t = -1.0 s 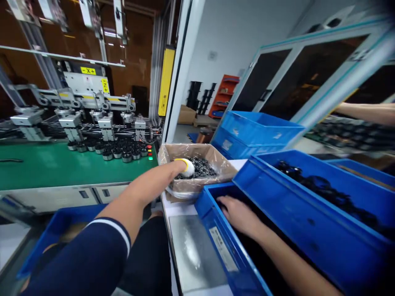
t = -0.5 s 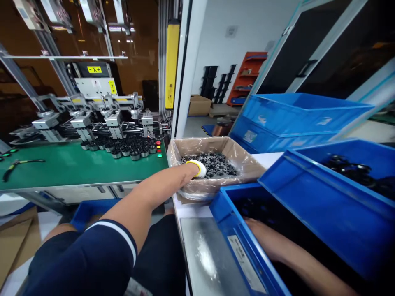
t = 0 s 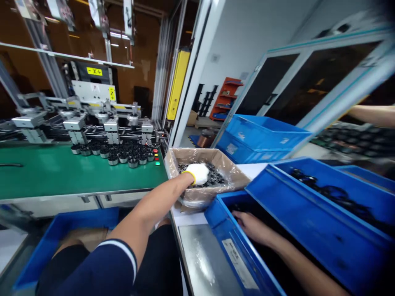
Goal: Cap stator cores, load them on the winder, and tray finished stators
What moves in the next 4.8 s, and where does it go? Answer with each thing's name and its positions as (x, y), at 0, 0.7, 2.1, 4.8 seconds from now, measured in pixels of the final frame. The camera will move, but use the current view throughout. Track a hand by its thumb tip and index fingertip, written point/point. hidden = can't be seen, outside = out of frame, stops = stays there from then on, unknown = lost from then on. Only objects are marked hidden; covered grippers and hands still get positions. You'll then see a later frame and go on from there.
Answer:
silver stator core: hidden (180, 215) (177, 220) (196, 219)
black plastic end cap: hidden (197, 223) (187, 227) hidden
left hand: (217, 175)/(213, 175) (171, 209)/(180, 194) (189, 253)/(187, 198) (199, 238)/(197, 215)
right hand: (234, 223)/(228, 222) (195, 235)/(192, 228) (187, 236)/(190, 226) (248, 187)/(255, 180)

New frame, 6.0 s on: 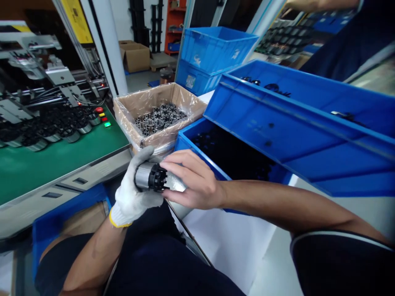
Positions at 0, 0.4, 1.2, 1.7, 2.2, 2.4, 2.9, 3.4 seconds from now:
silver stator core: (144, 176) (146, 173) (146, 174) (157, 163) (165, 155) (153, 167) (162, 189) (160, 174)
black pronged end cap: (158, 178) (159, 176) (154, 181) (155, 167) (156, 157) (160, 157) (163, 176) (159, 164)
left hand: (165, 198)/(150, 149) (160, 187)/(150, 149) (150, 187)/(150, 154) unknown
right hand: (158, 188)/(159, 168) (159, 186)/(160, 166) (158, 179)/(156, 151) (178, 170)/(174, 142) (178, 172)/(174, 147) (166, 178)/(163, 152) (165, 190)/(166, 175) (166, 179)/(165, 161)

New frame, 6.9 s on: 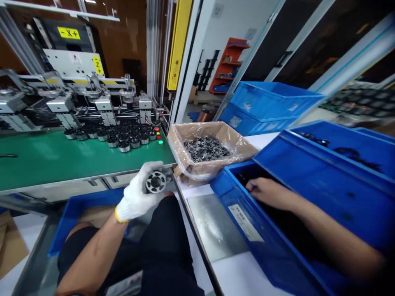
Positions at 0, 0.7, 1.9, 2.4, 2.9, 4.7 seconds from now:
silver stator core: (156, 182) (185, 200) hidden hidden (219, 214) (189, 191)
left hand: (166, 195)/(160, 166) (202, 222)/(195, 180) unknown
right hand: (257, 182)/(251, 190) (204, 213)/(198, 209) (184, 225)/(190, 203) unknown

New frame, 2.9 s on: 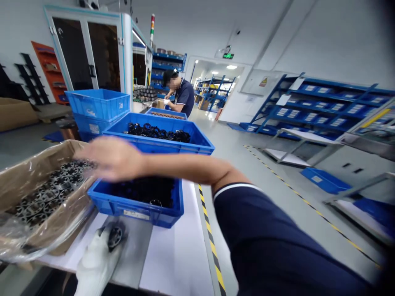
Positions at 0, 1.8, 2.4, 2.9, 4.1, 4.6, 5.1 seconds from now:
silver stator core: (115, 235) outside outside outside outside (52, 277) (63, 248)
black pronged end cap: hidden outside outside outside outside (52, 277) (52, 255)
left hand: (120, 234)/(112, 227) (41, 268)/(30, 254) outside/(31, 264) outside/(31, 266) outside/(46, 262) unknown
right hand: (92, 173)/(83, 160) outside outside outside/(43, 283) (52, 293)/(59, 286) (66, 275)/(40, 285) (70, 264)/(38, 274)

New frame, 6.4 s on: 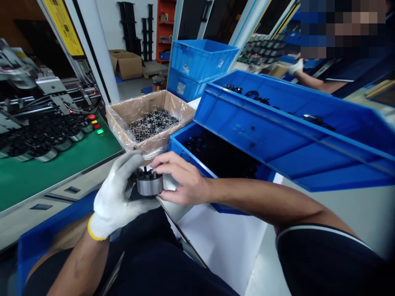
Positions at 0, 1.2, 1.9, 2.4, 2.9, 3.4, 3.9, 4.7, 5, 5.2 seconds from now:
silver stator core: (150, 185) (137, 182) hidden hidden (102, 104) hidden hidden hidden hidden hidden
black pronged end cap: (149, 173) (135, 174) hidden hidden hidden hidden hidden hidden hidden hidden
black plastic end cap: hidden hidden hidden hidden hidden hidden hidden (152, 163) (147, 186) (148, 189)
left hand: (158, 195)/(145, 158) (142, 192)/(132, 176) unknown
right hand: (156, 187)/(153, 177) (154, 185)/(144, 167) unknown

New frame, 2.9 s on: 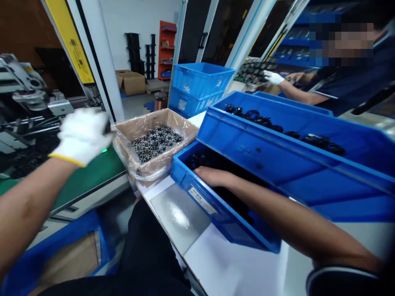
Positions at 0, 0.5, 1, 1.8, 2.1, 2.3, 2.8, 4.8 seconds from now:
silver stator core: hidden hidden hidden (136, 212) (138, 214) (139, 217) hidden (176, 203)
black plastic end cap: hidden hidden hidden (156, 194) (150, 217) (151, 222) (150, 221) hidden
left hand: (128, 129)/(118, 126) (156, 147)/(154, 142) unknown
right hand: (194, 181)/(194, 182) (202, 191)/(203, 194) (190, 179)/(196, 181) (157, 206)/(159, 188) (153, 235)/(147, 213) (153, 235)/(148, 217) (152, 230)/(144, 213) unknown

